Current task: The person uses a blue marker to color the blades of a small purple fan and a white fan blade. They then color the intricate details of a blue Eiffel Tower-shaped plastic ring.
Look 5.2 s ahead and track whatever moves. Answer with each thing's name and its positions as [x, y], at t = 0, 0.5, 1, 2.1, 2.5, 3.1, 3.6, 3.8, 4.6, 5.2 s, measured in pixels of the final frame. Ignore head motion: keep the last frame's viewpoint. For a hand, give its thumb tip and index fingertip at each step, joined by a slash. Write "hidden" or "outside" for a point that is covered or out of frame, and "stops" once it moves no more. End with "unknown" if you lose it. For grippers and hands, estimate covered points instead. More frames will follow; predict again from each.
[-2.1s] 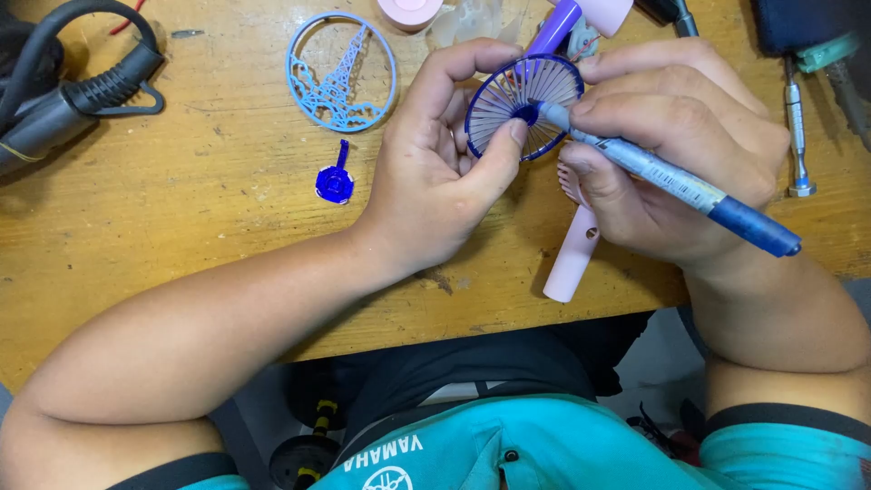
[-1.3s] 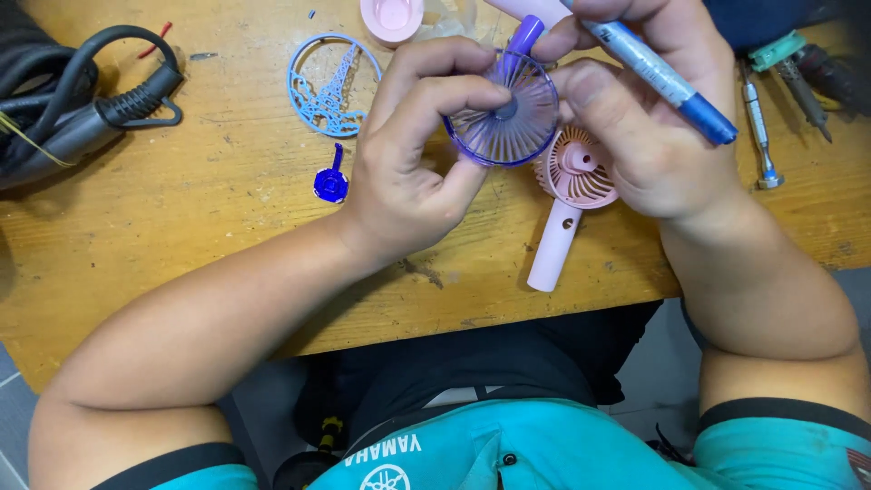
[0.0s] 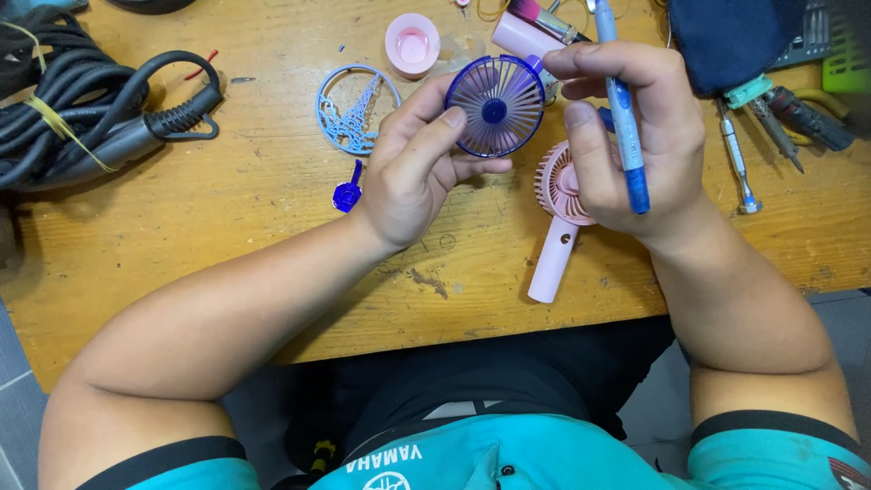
blue marker pen: [621, 106] [574, 113] [577, 120] [562, 143] [565, 145] [661, 160] [616, 163] [622, 160] [630, 159] [622, 164]
purple round fan grille: [494, 108] [508, 103] [514, 113] [508, 128] [504, 129] [510, 112] [510, 114] stops
left hand: [459, 114]/[487, 80] [466, 120]/[496, 83] [476, 131]/[494, 78] [462, 98]/[534, 106] [465, 98]/[529, 103] [529, 168]/[467, 37] [524, 160]/[483, 60] [524, 162]/[484, 62] [525, 157]/[499, 69] [526, 160]/[504, 72]
right hand: [576, 106]/[583, 58] [492, 175]/[542, 71] [490, 166]/[549, 83] [506, 164]/[526, 129] [501, 173]/[529, 127] [597, 152]/[590, 109] [550, 158]/[555, 126] [553, 155]/[551, 130] [558, 143]/[562, 118] [553, 156]/[551, 132]

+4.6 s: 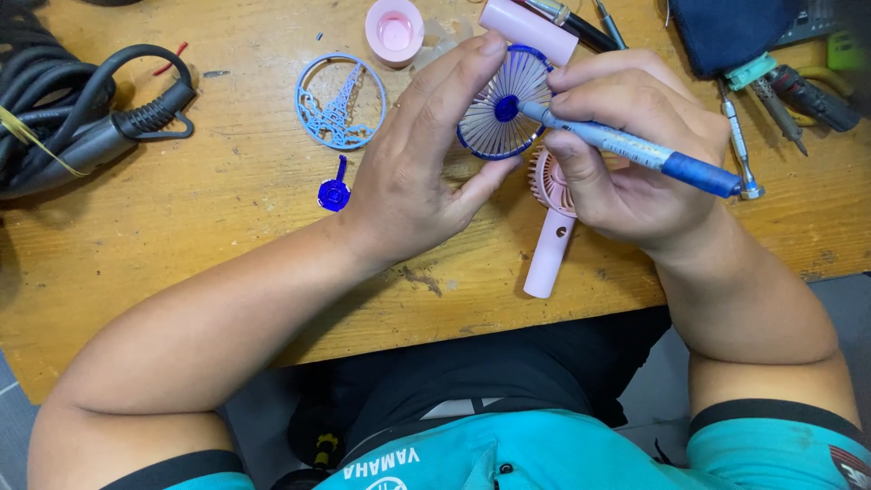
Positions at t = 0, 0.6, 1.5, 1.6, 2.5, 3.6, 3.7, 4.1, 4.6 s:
blue marker pen: [629, 147] [620, 153] [606, 97] [610, 101] [525, 176] [774, 67] [781, 64] [759, 71] [753, 87]
purple round fan grille: [505, 105] [505, 107] [527, 160] [527, 165] [473, 201] [460, 212] stops
left hand: [519, 147]/[488, 54] [520, 149]/[493, 57] [539, 222]/[488, 142] [534, 222]/[483, 148] [489, 239]/[441, 110] outside outside outside [376, 14]/outside
right hand: [552, 132]/[557, 105] [547, 147]/[545, 120] [603, 179]/[527, 27] [599, 183]/[520, 43] [484, 257]/[482, 157] [702, 79]/[765, 7] [709, 74]/[772, 6] [691, 80]/[745, 17] [722, 68]/[747, 28]

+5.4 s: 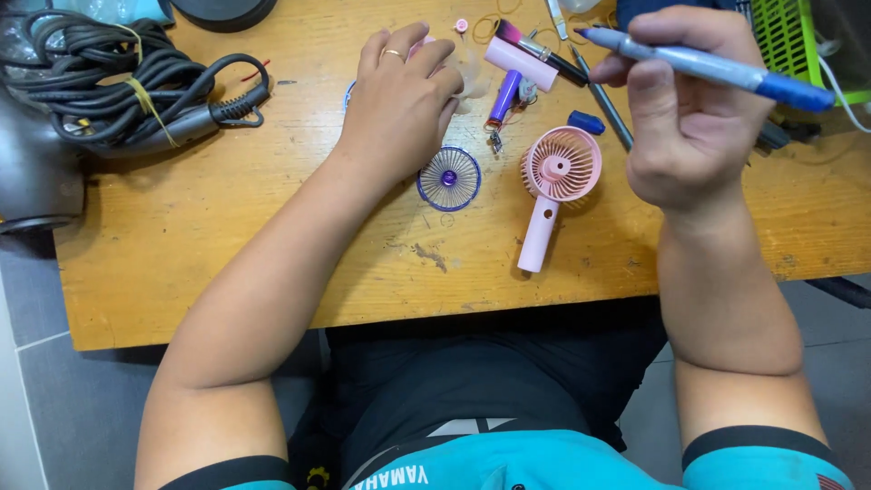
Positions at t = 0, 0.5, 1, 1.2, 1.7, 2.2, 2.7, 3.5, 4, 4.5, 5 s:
blue marker pen: [708, 67] [657, 95] [579, 106] [577, 104] [613, 123] [641, 149] [647, 144] [649, 137] [643, 139] [629, 143] [626, 129]
translucent white fan blade: [467, 78] [489, 53] [519, 104] [520, 104] [513, 104] [514, 107] [516, 112] [516, 114] [509, 112] [501, 114] [500, 111]
left hand: [453, 97]/[446, 93] [478, 95]/[466, 43] [498, 135]/[522, 84] [500, 140]/[523, 85] [483, 119]/[518, 88] [482, 119]/[519, 95] [485, 124]/[518, 99] [475, 116]/[513, 120] [490, 122]/[507, 106] [491, 114]/[505, 113] [486, 120]/[499, 85]
right hand: [647, 59]/[644, 30] [621, 81]/[624, 58] [513, 149]/[560, 85] [511, 140]/[556, 81] [584, 121]/[578, 94] [589, 144]/[582, 110] [588, 137]/[585, 110] [592, 128]/[592, 104] [582, 130]/[584, 103] [570, 139]/[574, 111] [563, 127]/[563, 102]

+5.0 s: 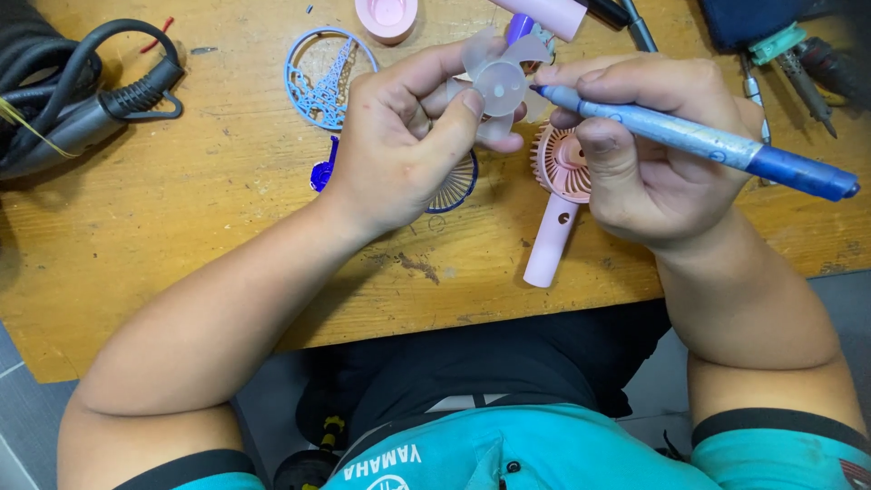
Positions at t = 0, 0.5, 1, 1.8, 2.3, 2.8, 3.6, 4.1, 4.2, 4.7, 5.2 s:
blue marker pen: [691, 136] [679, 135] [735, 108] [650, 82] [674, 71] [699, 61] [734, 85] [717, 141] [714, 135] [701, 134] [704, 125]
translucent white fan blade: [498, 88] [506, 86] [521, 85] [471, 259] [438, 290] [408, 242] stops
blue Eiffel Tower ring: [329, 79] [329, 79] [329, 79] [329, 79] [329, 79] [329, 79] [490, 36] [502, 79] [504, 84] [500, 89] [495, 83]
left hand: [480, 99]/[498, 42] [494, 125]/[499, 34] [477, 100]/[509, 66] [458, 97]/[497, 37] [448, 305]/[444, 290] [384, 131]/[316, 75] [446, 21]/outside [460, 88]/[520, 10] [461, 101]/[525, 8] [451, 97]/[522, 4] [449, 45]/[518, 9]
right hand: [592, 129]/[594, 82] [576, 125]/[584, 83] [671, 75]/[709, 26] [573, 39]/[598, 4] unknown

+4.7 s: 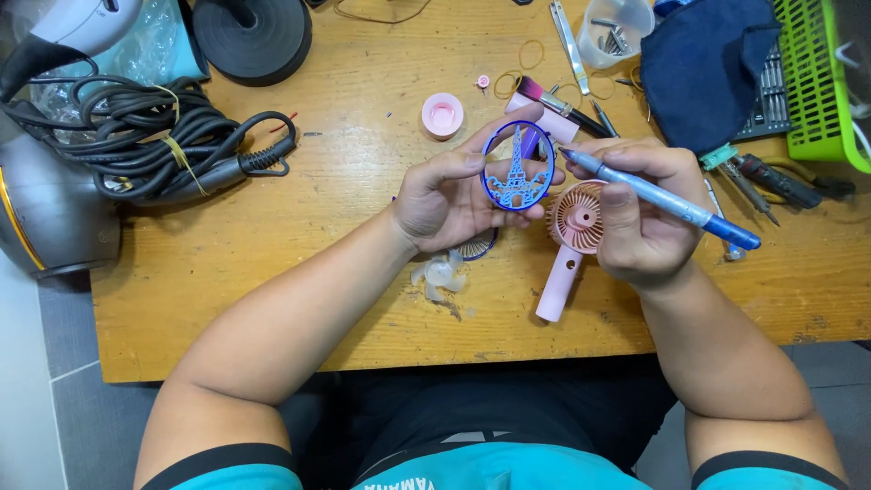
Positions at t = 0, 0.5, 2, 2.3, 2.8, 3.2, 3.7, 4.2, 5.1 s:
blue marker pen: [660, 199] [662, 193] [647, 190] [644, 192] [643, 193] [643, 192] [643, 196] [652, 197] [653, 207]
left hand: [483, 167]/[534, 113] [481, 136]/[531, 116] [494, 140]/[547, 114] [492, 138]/[544, 117] [491, 138]/[544, 122] [490, 138]/[545, 123] [489, 137]/[544, 120] [491, 140]/[546, 122] [477, 139]/[542, 128]
right hand: [609, 181]/[613, 158] [617, 179]/[620, 151] [601, 179]/[600, 159] [597, 182]/[597, 161] [595, 184]/[595, 162] [594, 183]/[592, 161] [598, 187]/[595, 165] [604, 183]/[608, 162] [601, 194]/[611, 175]

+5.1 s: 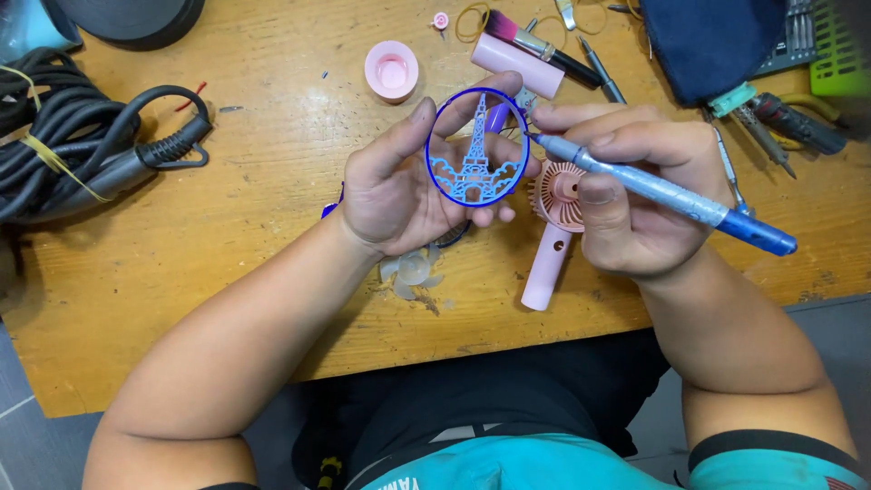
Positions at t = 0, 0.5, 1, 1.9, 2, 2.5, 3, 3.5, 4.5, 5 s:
blue marker pen: [660, 191] [658, 195] [628, 200] [651, 194] [650, 194] [645, 195] [639, 190] [635, 188] [640, 194] [634, 196]
blue Eiffel Tower ring: [478, 147] [480, 147] [490, 156] [496, 168] stops
left hand: [431, 108]/[515, 84] [437, 116]/[516, 78] [446, 134]/[526, 93] [457, 139]/[534, 101] [457, 139]/[533, 108] [459, 141]/[532, 113] [462, 145]/[538, 113] stops
right hand: [593, 176]/[605, 147] [583, 180]/[591, 156] [565, 184]/[583, 155] [575, 174]/[588, 153] [574, 174]/[587, 153] [569, 177]/[579, 152] [563, 168]/[579, 146] [561, 168]/[576, 143] [565, 176]/[577, 151] [560, 177]/[572, 152]

